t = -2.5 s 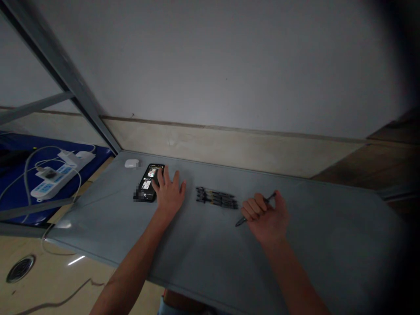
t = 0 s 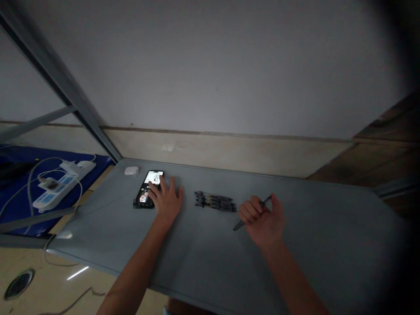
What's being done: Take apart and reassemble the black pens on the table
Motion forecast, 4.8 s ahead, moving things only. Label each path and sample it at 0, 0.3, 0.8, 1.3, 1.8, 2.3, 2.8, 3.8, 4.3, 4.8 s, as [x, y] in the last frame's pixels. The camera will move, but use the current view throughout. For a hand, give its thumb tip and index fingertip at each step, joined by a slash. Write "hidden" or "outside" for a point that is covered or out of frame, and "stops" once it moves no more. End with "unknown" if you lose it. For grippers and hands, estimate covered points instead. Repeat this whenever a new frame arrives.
left hand: [180, 188]/[171, 177] [180, 189]/[171, 177] [188, 190]/[183, 178] [190, 192]/[185, 181] [189, 193]/[184, 180] [178, 192]/[173, 179] [146, 214]/[138, 201] [146, 215]/[137, 203] [148, 214]/[140, 200] [148, 214]/[140, 200]
right hand: [271, 193]/[264, 212] [270, 193]/[264, 212] [267, 197]/[264, 213] [269, 196]/[264, 213] [266, 196]/[264, 212] [269, 193]/[263, 211] [268, 197]/[265, 214] [275, 199]/[268, 215] [265, 198]/[261, 215] [258, 197]/[256, 212]

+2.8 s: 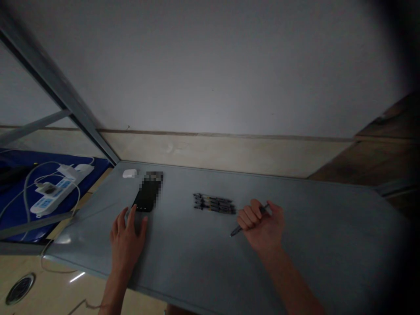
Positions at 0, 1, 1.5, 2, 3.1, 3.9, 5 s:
black pen: [249, 220] [254, 220] [247, 221] [244, 219] [241, 222] [244, 223] [249, 217]
left hand: [144, 218]/[135, 205] [143, 218]/[135, 207] [146, 218]/[138, 203] [146, 217]/[137, 204] [146, 217]/[137, 204] [144, 218]/[135, 204] [236, 231]/[235, 242]
right hand: [267, 199]/[264, 217] [274, 201]/[267, 218] [264, 200]/[260, 217] [256, 199]/[255, 215] [253, 198]/[252, 215] [258, 198]/[255, 213] [266, 192]/[257, 206]

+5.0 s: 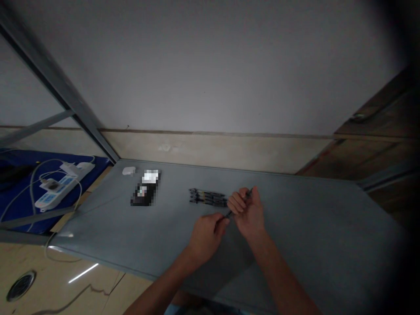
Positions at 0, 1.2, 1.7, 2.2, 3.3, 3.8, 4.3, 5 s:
black pen: [238, 206] [198, 187] [183, 177] [176, 178] [177, 181] stops
black pen: [209, 203] [209, 203] [209, 203] [209, 203] [209, 203] [207, 212] [208, 202] [205, 192]
left hand: [227, 220]/[227, 230] [197, 182]/[200, 185] [187, 175]/[190, 178] [179, 180]/[177, 182] [182, 180]/[180, 176] [198, 189]/[201, 182] [205, 195]/[203, 200] [195, 182]/[194, 191]
right hand: [254, 184]/[245, 197] [207, 204]/[207, 204] [209, 201]/[207, 199] [207, 202]/[206, 208] [212, 204]/[208, 203] [206, 212]/[204, 212] [212, 203]/[209, 199] [217, 198]/[213, 195]

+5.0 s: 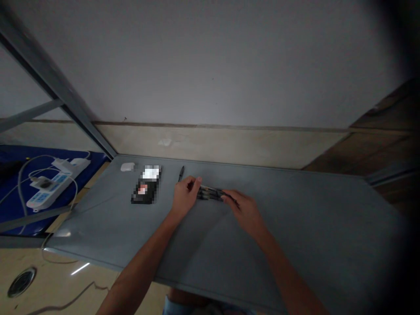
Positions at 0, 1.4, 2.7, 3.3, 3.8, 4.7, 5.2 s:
black pen: [210, 189] [209, 194] [219, 195] [219, 197] [220, 196] [215, 202] [213, 197]
black pen grip section: [224, 194] [222, 205] [233, 196] [232, 195] [231, 195] [232, 202] [234, 190]
left hand: [200, 179]/[199, 188] [203, 179]/[208, 187] [220, 199]/[219, 203] [220, 201]/[220, 198] [220, 200]/[219, 196] [226, 207]/[220, 200] [220, 196]/[213, 209]
right hand: [224, 196]/[218, 192] [212, 204]/[215, 212] [228, 191]/[223, 191] [228, 192]/[223, 190] [226, 195]/[221, 191] [224, 198]/[218, 190] [231, 193]/[228, 181]

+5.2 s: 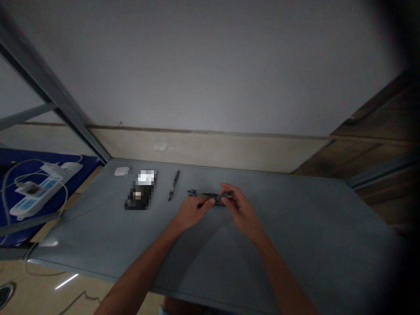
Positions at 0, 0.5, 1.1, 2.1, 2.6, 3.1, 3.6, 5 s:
black pen grip section: [227, 194] [232, 191] [237, 195] [224, 205] hidden hidden hidden hidden
left hand: [214, 200]/[207, 213] [213, 199]/[204, 215] [212, 196]/[205, 212] [213, 206]/[210, 209] [200, 189]/[197, 201] [198, 187]/[196, 202] [199, 189]/[202, 195] [196, 194]/[202, 194]
right hand: [224, 197]/[221, 185] [230, 193]/[230, 182] [233, 192]/[233, 189] [215, 200]/[217, 209] [225, 193]/[225, 204] [222, 194]/[220, 199] [222, 195]/[219, 197] [223, 194]/[222, 183]

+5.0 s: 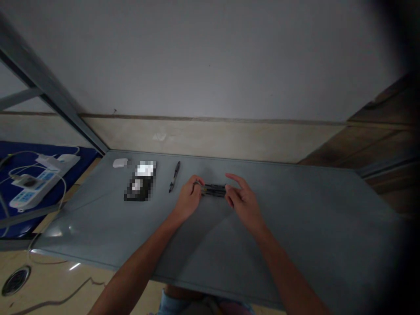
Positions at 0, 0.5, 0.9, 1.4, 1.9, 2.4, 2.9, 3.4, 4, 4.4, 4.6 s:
right hand: [227, 185]/[225, 174] [227, 185]/[220, 182] stops

